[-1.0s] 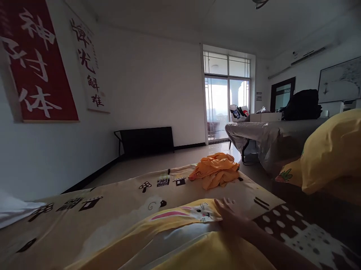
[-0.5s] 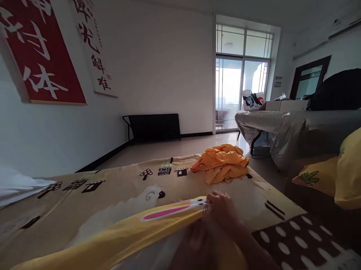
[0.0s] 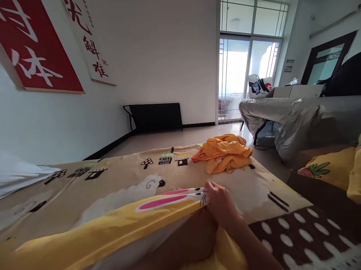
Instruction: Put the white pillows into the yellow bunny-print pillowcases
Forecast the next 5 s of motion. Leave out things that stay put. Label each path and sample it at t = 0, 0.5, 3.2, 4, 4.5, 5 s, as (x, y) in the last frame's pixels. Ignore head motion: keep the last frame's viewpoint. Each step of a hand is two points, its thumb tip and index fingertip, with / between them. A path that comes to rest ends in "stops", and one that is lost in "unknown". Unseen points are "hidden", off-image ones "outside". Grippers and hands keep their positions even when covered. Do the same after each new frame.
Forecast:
yellow bunny-print pillowcase: (147, 229) (150, 229) (163, 221) (154, 226) (159, 225) (162, 224)
left hand: (218, 233)/(228, 216) (215, 215)/(221, 199) unknown
right hand: (212, 194)/(206, 194) (216, 195)/(204, 186) (216, 189)/(211, 184) (217, 194)/(208, 192) (217, 187)/(214, 186) (219, 190)/(213, 186)

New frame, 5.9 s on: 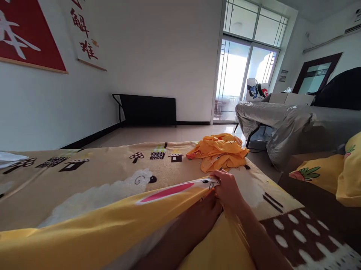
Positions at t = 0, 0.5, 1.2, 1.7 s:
right hand: (219, 187)/(209, 182) (216, 188)/(207, 183) (215, 192)/(206, 191) (214, 188)/(208, 187)

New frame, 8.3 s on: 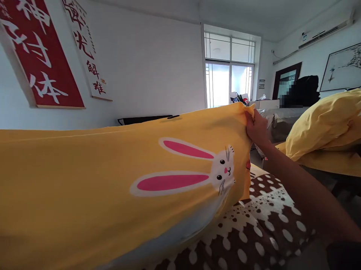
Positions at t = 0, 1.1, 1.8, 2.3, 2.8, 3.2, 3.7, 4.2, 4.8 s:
yellow bunny-print pillowcase: (127, 191) (142, 188) (155, 204) (135, 207) (167, 204) (177, 188) stops
white pillow: (172, 236) (165, 222) (149, 179) (140, 176) (165, 178) (159, 188) stops
right hand: (247, 113)/(247, 120) (218, 118)/(220, 124) (212, 174)/(213, 183) (219, 168)/(219, 170) (199, 167)/(197, 163) (220, 184)/(216, 180) (196, 175)/(195, 170) (229, 185)/(226, 180) (187, 183)/(182, 176)

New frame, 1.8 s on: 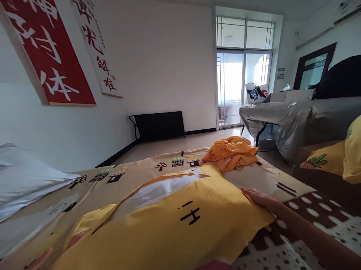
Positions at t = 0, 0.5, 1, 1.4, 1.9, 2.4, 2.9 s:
yellow bunny-print pillowcase: (164, 225) (137, 233) (179, 231) (192, 207) stops
white pillow: (155, 193) (144, 190) (176, 195) (167, 216) stops
right hand: (239, 189)/(238, 200) (247, 180)/(247, 183) (222, 180)/(217, 173) (249, 203)/(242, 194) (216, 188)/(214, 180) (261, 202)/(253, 194) (207, 207)/(200, 194)

